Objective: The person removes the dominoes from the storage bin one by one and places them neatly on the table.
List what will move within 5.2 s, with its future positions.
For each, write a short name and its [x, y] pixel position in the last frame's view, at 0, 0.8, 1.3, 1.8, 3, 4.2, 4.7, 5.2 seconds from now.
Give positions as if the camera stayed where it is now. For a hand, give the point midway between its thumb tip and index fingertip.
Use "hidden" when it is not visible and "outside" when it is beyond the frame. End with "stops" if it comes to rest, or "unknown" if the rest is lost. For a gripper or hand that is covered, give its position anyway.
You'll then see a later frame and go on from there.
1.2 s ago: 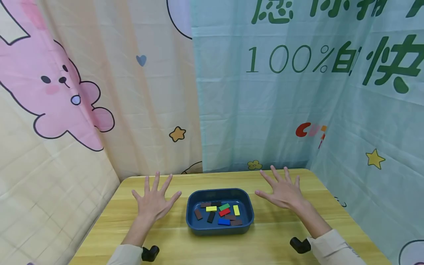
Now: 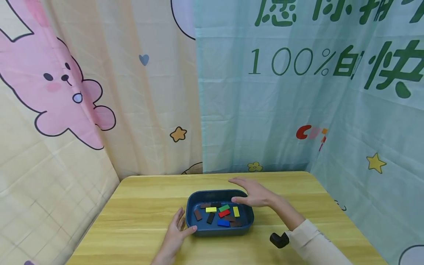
brown domino: [197, 215] [197, 215] [197, 215] [197, 215] [200, 210] [224, 198] [236, 195] [248, 191]
right hand: [229, 190] [207, 199] [198, 209] [194, 215] [196, 212] [220, 200] [231, 196] [245, 194]

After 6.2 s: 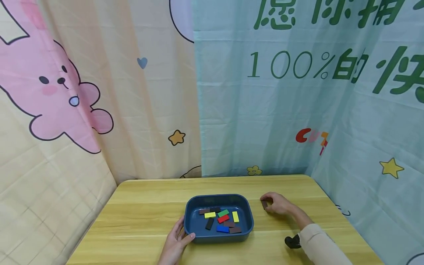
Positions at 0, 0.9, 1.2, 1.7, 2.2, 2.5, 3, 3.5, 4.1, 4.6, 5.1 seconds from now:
black domino: [210, 224] [210, 224] [210, 224] [210, 224] [210, 224] [210, 224] [210, 224] [209, 222] [209, 220] [213, 213] [218, 209]
right hand: [262, 207] [252, 193] [245, 192] [232, 194] [219, 202] [211, 210] [207, 222] [207, 226] [210, 222] [214, 215] [220, 211]

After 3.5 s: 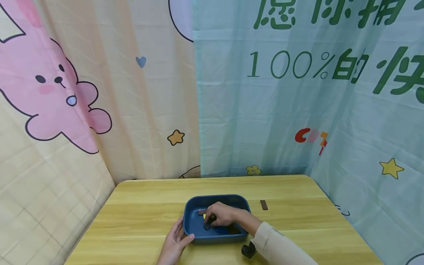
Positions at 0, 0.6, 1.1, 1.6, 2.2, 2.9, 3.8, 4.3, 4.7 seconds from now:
black domino: [209, 223] [208, 221] [212, 214] [218, 210] [234, 199] [248, 195] [267, 198] [273, 205] [273, 206]
right hand: [206, 227] [209, 223] [213, 216] [220, 211] [233, 201] [248, 198] [268, 201] [274, 207] [274, 207]

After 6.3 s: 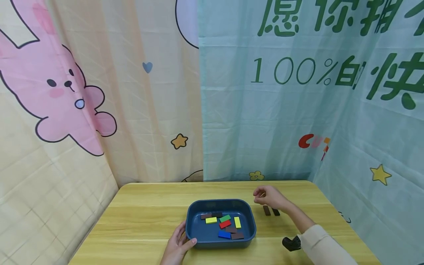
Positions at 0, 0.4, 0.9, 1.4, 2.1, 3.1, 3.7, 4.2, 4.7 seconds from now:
brown domino: [206, 216] [206, 216] [206, 216] [206, 216] [206, 216] [203, 218] [203, 217] [207, 211] [217, 203]
right hand: [253, 201] [242, 201] [230, 205] [216, 211] [202, 216] [200, 218] [201, 219] [205, 214] [215, 206]

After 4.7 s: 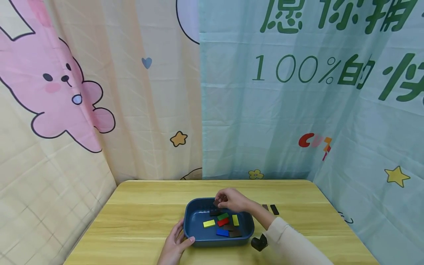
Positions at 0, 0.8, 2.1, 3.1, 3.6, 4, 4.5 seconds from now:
brown domino: [217, 202] [234, 195] [279, 200] [282, 209] stops
right hand: [214, 206] [231, 198] [279, 201] [283, 209] [282, 203] [276, 202] [266, 202]

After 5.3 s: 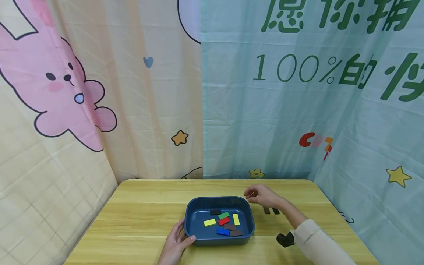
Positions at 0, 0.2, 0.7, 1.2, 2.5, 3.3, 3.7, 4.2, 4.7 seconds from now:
yellow domino: [210, 222] [210, 222] [210, 222] [210, 222] [214, 215] [226, 208] [231, 206] [239, 202] [246, 197]
right hand: [245, 200] [240, 201] [226, 205] [212, 213] [212, 217] [224, 210] [230, 207] [237, 203] [246, 199]

